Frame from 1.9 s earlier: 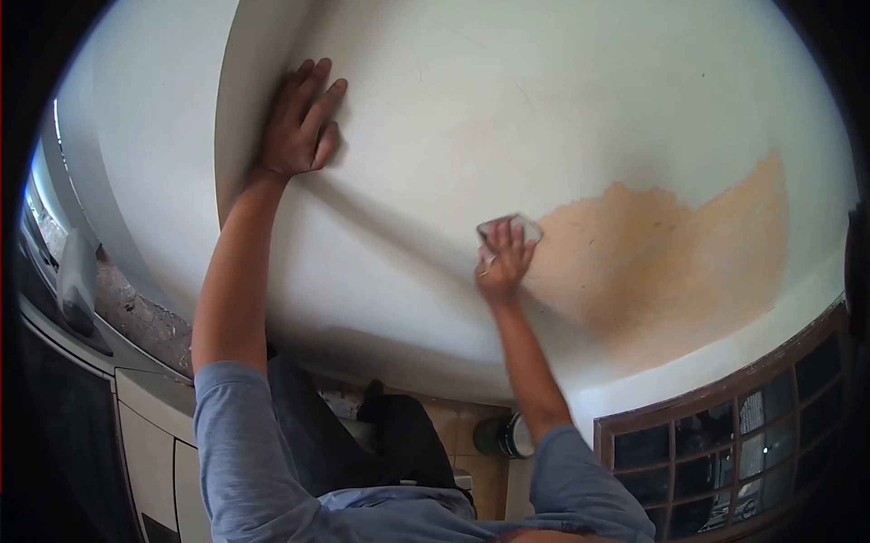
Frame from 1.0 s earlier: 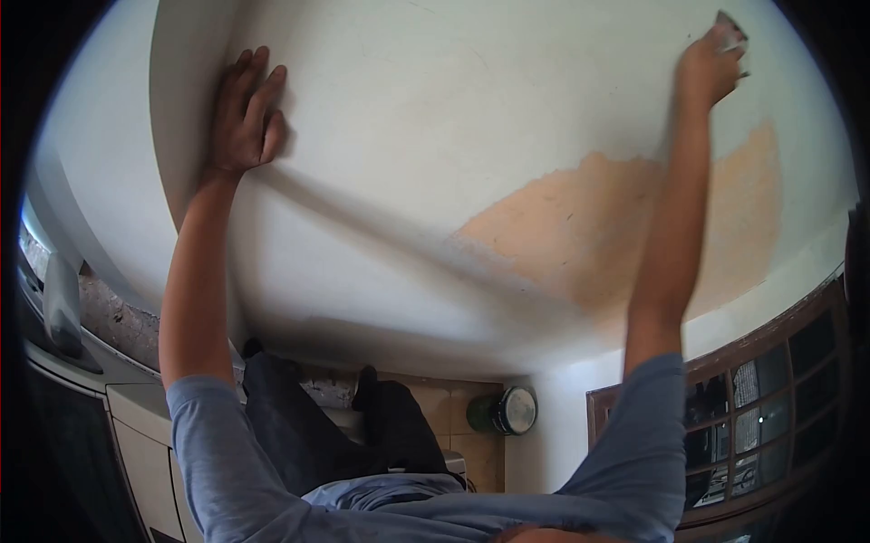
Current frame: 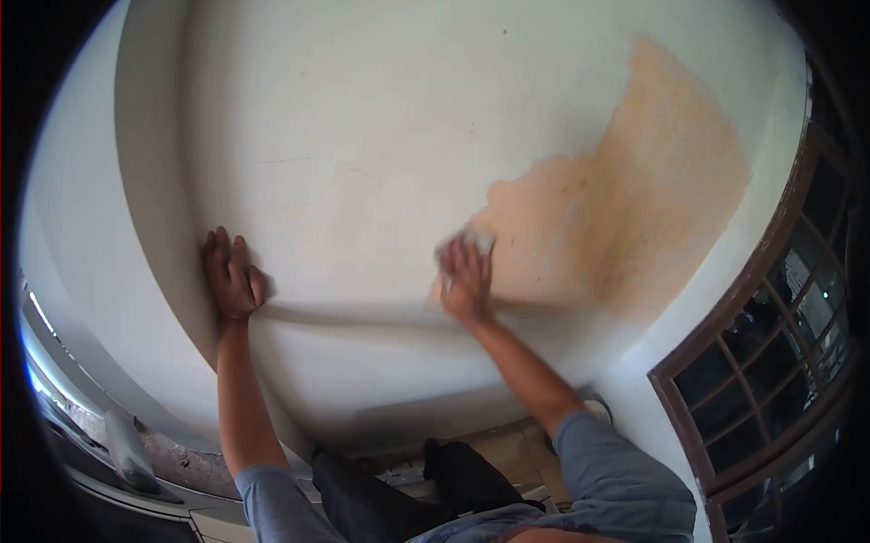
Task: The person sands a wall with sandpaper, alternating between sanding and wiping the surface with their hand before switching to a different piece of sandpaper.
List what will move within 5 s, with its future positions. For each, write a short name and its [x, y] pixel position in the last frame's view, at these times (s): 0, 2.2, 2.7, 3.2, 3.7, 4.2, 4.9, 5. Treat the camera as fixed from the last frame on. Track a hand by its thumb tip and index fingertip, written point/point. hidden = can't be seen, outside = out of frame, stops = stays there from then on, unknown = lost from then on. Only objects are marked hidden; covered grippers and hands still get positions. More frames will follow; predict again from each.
folded piece of sandpaper: [465, 250] [425, 281] [454, 219] [457, 178] [460, 126] [425, 331] stops
right hand: [448, 259]/[449, 238] [411, 283]/[408, 267] [429, 247]/[435, 225] [465, 38]/[489, 10] [434, 160]/[454, 124] [408, 336]/[415, 314] [411, 328]/[413, 305] [407, 338]/[406, 316]

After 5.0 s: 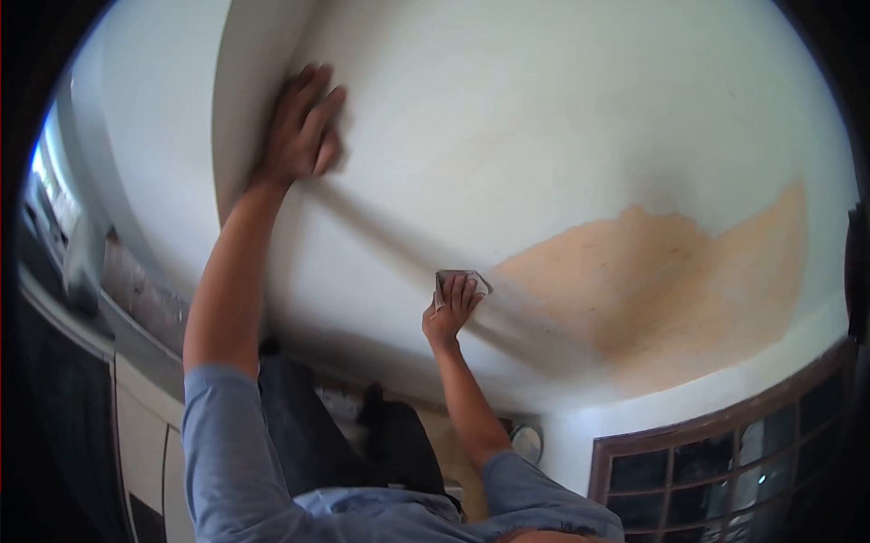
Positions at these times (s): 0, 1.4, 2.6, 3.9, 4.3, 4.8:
folded piece of sandpaper: [461, 285] [501, 267] hidden hidden [690, 226] [646, 238]
right hand: [438, 289]/[452, 268] [480, 264]/[496, 245] [756, 84]/[773, 82] [782, 160]/[792, 163] [673, 226]/[696, 212] [626, 223]/[653, 211]

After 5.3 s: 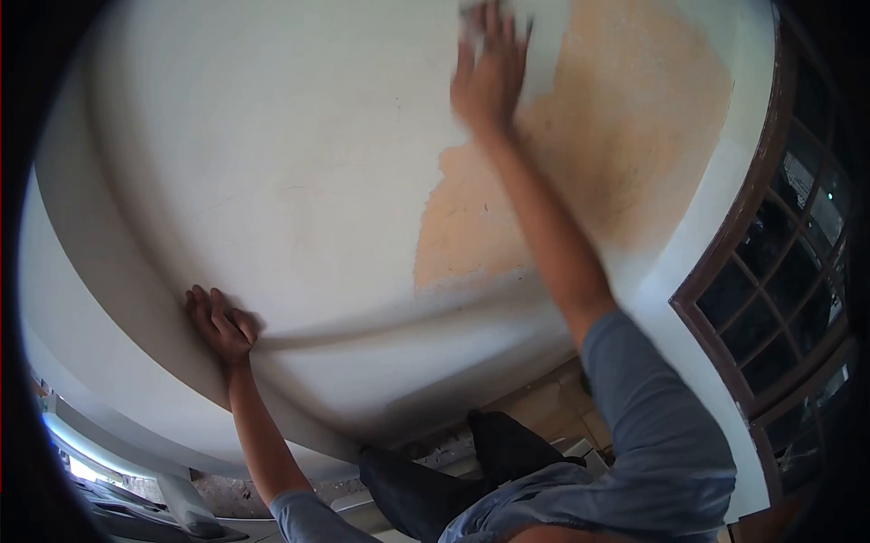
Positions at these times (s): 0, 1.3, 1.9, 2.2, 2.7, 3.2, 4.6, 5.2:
folded piece of sandpaper: [484, 19] [320, 69] [305, 130] [325, 270] [275, 281] hidden [208, 174] [248, 67]
left hand: [226, 312]/[210, 289] [173, 319]/[171, 312] [93, 248]/[81, 221] [94, 247]/[85, 217] [91, 248]/[85, 220] [91, 248]/[83, 222] [84, 256]/[84, 227] [81, 251]/[84, 223]
right hand: [456, 56]/[471, 22] [307, 124]/[307, 85] [298, 160]/[295, 126] [322, 279]/[311, 259] [274, 293]/[265, 274] [158, 197]/[142, 164] [206, 216]/[194, 184] [243, 105]/[231, 66]

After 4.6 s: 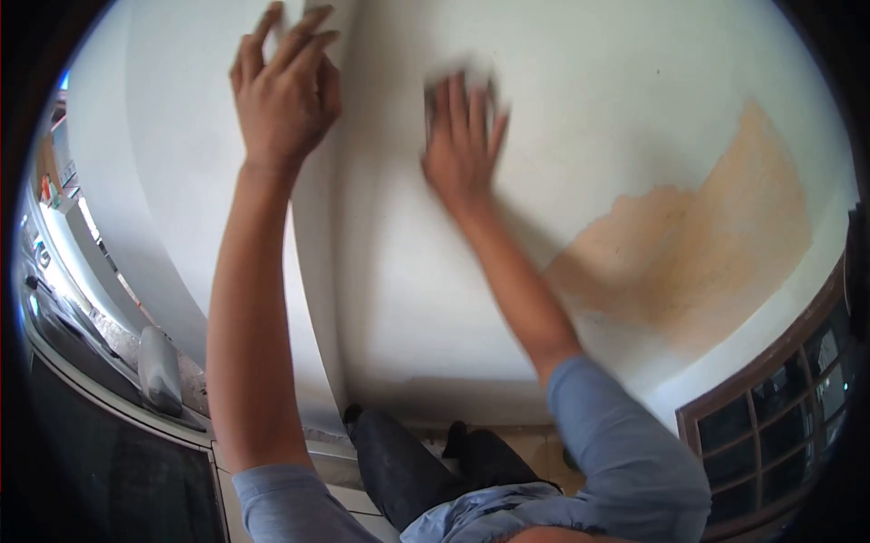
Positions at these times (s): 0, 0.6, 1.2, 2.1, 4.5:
folded piece of sandpaper: [459, 92] [555, 48] [670, 88] [729, 217] hidden
left hand: [312, 56]/[337, 33] [311, 49]/[336, 31] [324, 53]/[343, 30] [563, 179]/[569, 136] [557, 303]/[556, 261]
right hand: [432, 122]/[441, 90] [533, 69]/[543, 36] [651, 101]/[663, 79] [715, 216]/[727, 207] [715, 219]/[726, 211]

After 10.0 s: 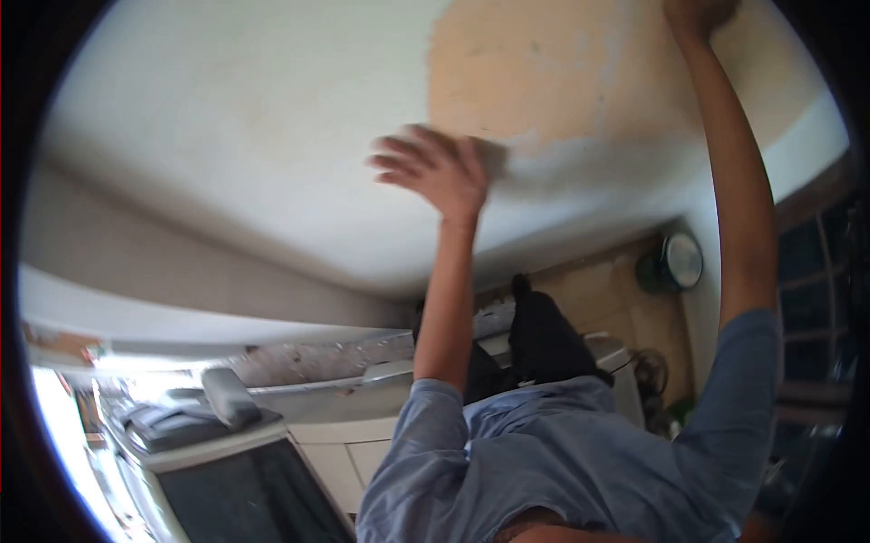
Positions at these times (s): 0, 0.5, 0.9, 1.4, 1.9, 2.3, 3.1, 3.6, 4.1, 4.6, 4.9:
folded piece of sandpaper: hidden hidden hidden hidden hidden hidden hidden hidden outside [481, 12] hidden
left hand: [469, 147]/[422, 125] outside [494, 109]/[515, 66] [439, 69]/[407, 19] [369, 42]/outside [214, 162]/[164, 147] [201, 202]/[166, 185] [201, 205]/[170, 185] stops

